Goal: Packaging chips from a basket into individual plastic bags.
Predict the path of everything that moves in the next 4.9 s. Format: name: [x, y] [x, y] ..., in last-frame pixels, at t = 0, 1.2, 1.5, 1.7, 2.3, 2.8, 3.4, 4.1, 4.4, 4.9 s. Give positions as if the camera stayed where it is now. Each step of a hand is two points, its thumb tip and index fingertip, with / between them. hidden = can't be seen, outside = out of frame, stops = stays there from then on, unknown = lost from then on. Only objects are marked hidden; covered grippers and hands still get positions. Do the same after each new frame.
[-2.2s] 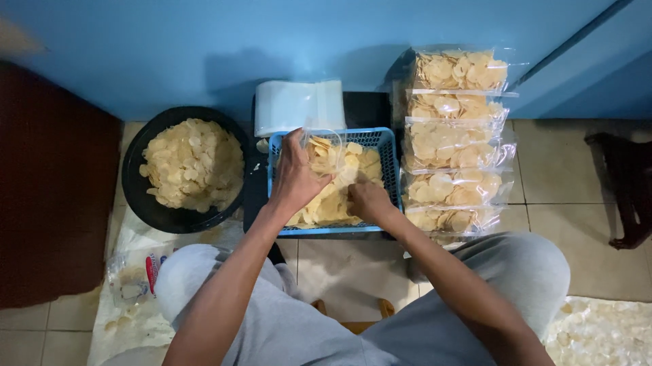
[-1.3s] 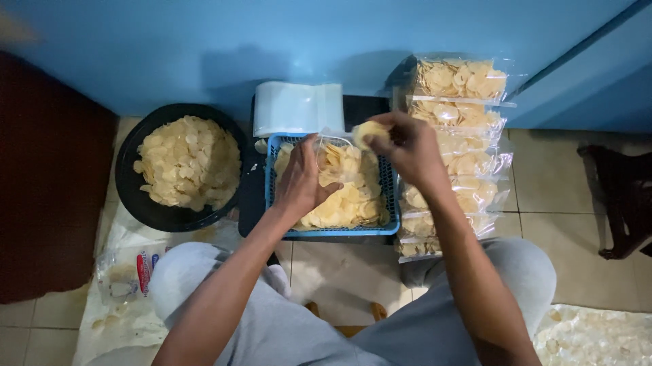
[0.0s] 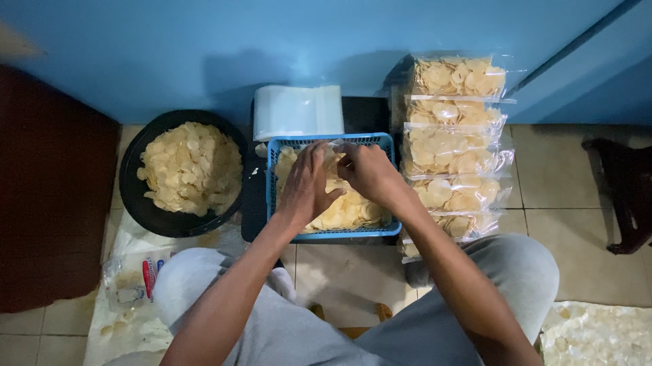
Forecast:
clear plastic bag of chips: [331, 169] [332, 168] [332, 167] [329, 164] [329, 158] [322, 149] [326, 164] stops
left hand: [344, 190]/[327, 141] [339, 191]/[314, 139] [337, 190]/[314, 141] [336, 190]/[312, 139] [333, 197]/[304, 141] [285, 138]/[296, 159] [288, 153]/[296, 165] [290, 149]/[296, 160] stops
right hand: [340, 167]/[339, 157] [337, 162]/[330, 170] [334, 182]/[337, 174] [340, 172]/[339, 157] [336, 170]/[336, 164] [346, 150]/[339, 149] [345, 180]/[337, 179] [349, 173]/[366, 184] [354, 188]/[360, 187] [357, 179]/[341, 160]

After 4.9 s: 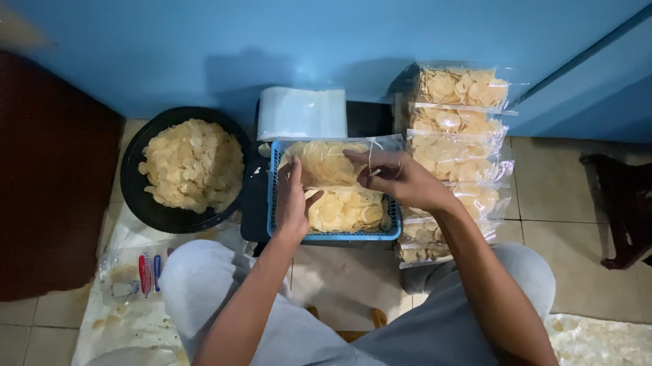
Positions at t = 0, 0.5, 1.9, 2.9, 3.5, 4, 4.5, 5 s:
clear plastic bag of chips: [334, 164] [322, 165] [308, 170] [314, 167] [317, 171] [319, 167] [312, 167] [310, 162]
left hand: [295, 151]/[297, 161] [285, 134]/[301, 149] [268, 143]/[294, 151] [277, 143]/[296, 157] [289, 148]/[300, 160] [276, 146]/[290, 161] [269, 139]/[285, 155] [264, 142]/[283, 156]
right hand: [360, 183]/[345, 164] [341, 180]/[333, 175] [367, 220]/[368, 216] [344, 175]/[343, 174] [344, 186]/[348, 191] [372, 172]/[354, 167] [368, 217]/[369, 219] [369, 186]/[374, 181]

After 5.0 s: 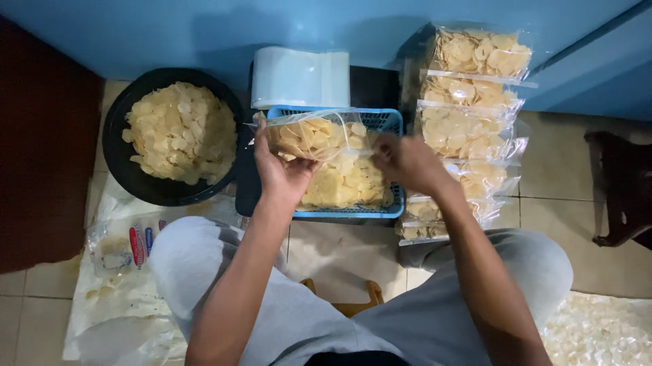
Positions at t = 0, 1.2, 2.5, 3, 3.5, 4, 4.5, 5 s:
left hand: [260, 114]/[281, 129] [282, 119]/[294, 136] [256, 110]/[279, 126] [249, 113]/[275, 129] [249, 111]/[275, 126] [250, 112]/[274, 128] [255, 107]/[278, 125] [260, 111]/[277, 126]
right hand: [374, 164]/[378, 159] [355, 155]/[345, 148] [397, 117]/[383, 113] [329, 198]/[328, 183] [334, 187]/[333, 177] [351, 166]/[357, 172] [348, 159]/[358, 137] [349, 164]/[352, 142]

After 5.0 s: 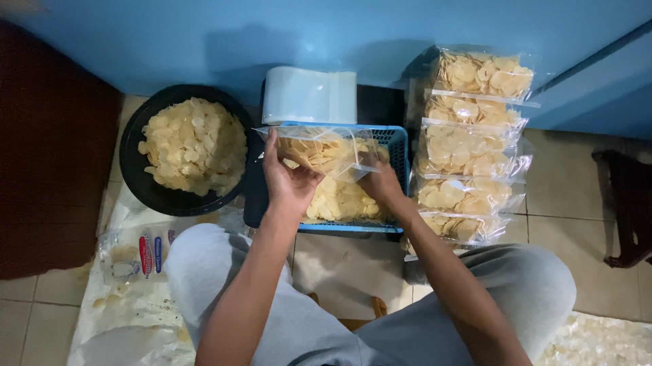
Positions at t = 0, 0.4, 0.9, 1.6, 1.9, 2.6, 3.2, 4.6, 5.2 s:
clear plastic bag of chips: [318, 150] [316, 150] [319, 147] [323, 156] [323, 158] [323, 158] [326, 158] [300, 159] [301, 155]
small stack of yellow chips: hidden hidden [398, 113] [340, 160] [337, 166] hidden hidden hidden hidden
left hand: [272, 126]/[288, 140] [270, 125]/[286, 141] [271, 127]/[291, 141] [285, 133]/[289, 150] [291, 136]/[285, 154] [291, 138]/[278, 157] [301, 136]/[275, 152] [281, 139]/[266, 145] [286, 137]/[271, 140]
right hand: [356, 177]/[359, 156] [367, 170]/[369, 157] [394, 114]/[401, 110] [356, 161]/[348, 156] [342, 156]/[354, 168] [353, 165]/[343, 154] [344, 165]/[348, 164] [315, 192]/[308, 178] [319, 191]/[316, 187]

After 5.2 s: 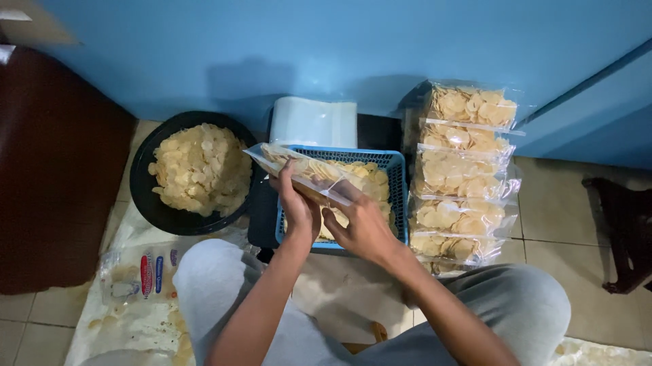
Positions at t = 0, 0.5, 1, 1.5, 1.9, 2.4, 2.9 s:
left hand: [293, 157]/[278, 161] [300, 161]/[281, 161] [299, 163]/[283, 161] [291, 160]/[288, 154] [289, 158]/[287, 156] [290, 158]/[285, 156] [287, 164]/[294, 153]
right hand: [322, 206]/[320, 203] [333, 212]/[327, 173] [329, 206]/[328, 172] [325, 205]/[320, 186] [327, 205]/[321, 186] [322, 207]/[321, 199] [324, 211]/[317, 190]

